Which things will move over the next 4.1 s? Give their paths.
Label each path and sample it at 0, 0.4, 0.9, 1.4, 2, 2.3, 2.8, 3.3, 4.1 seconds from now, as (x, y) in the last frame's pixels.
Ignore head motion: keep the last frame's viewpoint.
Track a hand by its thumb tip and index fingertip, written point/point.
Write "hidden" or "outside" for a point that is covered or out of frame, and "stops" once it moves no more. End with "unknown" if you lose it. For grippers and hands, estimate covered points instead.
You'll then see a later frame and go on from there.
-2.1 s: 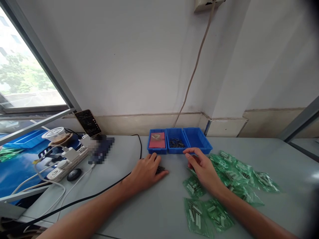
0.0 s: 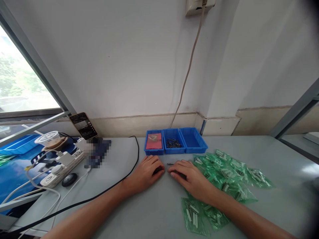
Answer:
small dark metal screw: (170, 165) (175, 170) hidden hidden hidden hidden hidden hidden (180, 158)
right hand: (173, 173)/(168, 173) (178, 168)/(171, 168) (177, 169)/(178, 172) (178, 170)/(179, 172) (180, 167)/(180, 173) (181, 164)/(177, 167) (184, 157)/(181, 161) (182, 159)/(184, 164) (183, 158)/(179, 159)

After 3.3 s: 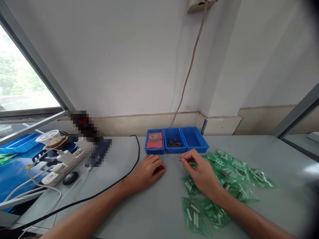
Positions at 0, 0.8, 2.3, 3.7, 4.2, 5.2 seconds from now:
right hand: (183, 158)/(185, 163) (184, 157)/(180, 158) stops

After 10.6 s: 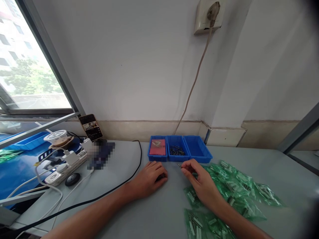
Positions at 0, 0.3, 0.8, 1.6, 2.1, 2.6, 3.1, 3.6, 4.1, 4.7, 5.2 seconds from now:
small dark metal screw: (181, 167) (181, 167) (181, 167) (182, 167) (183, 164) (183, 164) (183, 163) (185, 162) (184, 161) (183, 160) hidden
right hand: (184, 168)/(183, 170) (184, 168)/(182, 170) (184, 168)/(183, 170) (184, 166)/(183, 170) (185, 165)/(183, 168) (185, 165)/(185, 169) (186, 163)/(182, 167) (187, 163)/(186, 165) (186, 162)/(184, 166) (185, 162)/(186, 168) (189, 154)/(191, 166)

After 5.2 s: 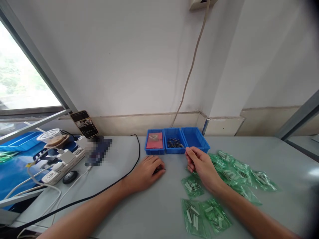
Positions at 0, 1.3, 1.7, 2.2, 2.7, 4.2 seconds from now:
small dark metal screw: hidden hidden (170, 165) (174, 162) (181, 153) (185, 150)
right hand: (186, 146)/(188, 158) (170, 178)/(162, 175) (175, 169)/(172, 172) (179, 161)/(174, 163) (181, 153)/(178, 156) (185, 151)/(182, 154)

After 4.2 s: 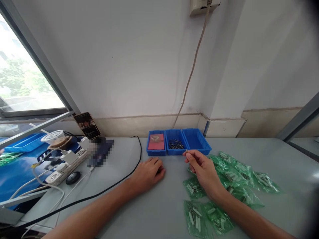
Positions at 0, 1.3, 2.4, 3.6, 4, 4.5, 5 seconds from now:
small dark metal screw: (186, 152) (190, 152) (191, 145) (184, 152) (184, 151) (180, 157) (182, 151)
left hand: (163, 169)/(160, 171) (163, 169)/(161, 170) (169, 169)/(166, 171) stops
right hand: (186, 152)/(184, 155) (190, 153)/(190, 155) (193, 143)/(192, 153) (184, 149)/(189, 160) (184, 151)/(186, 158) (180, 156)/(181, 161) (182, 152)/(182, 155)

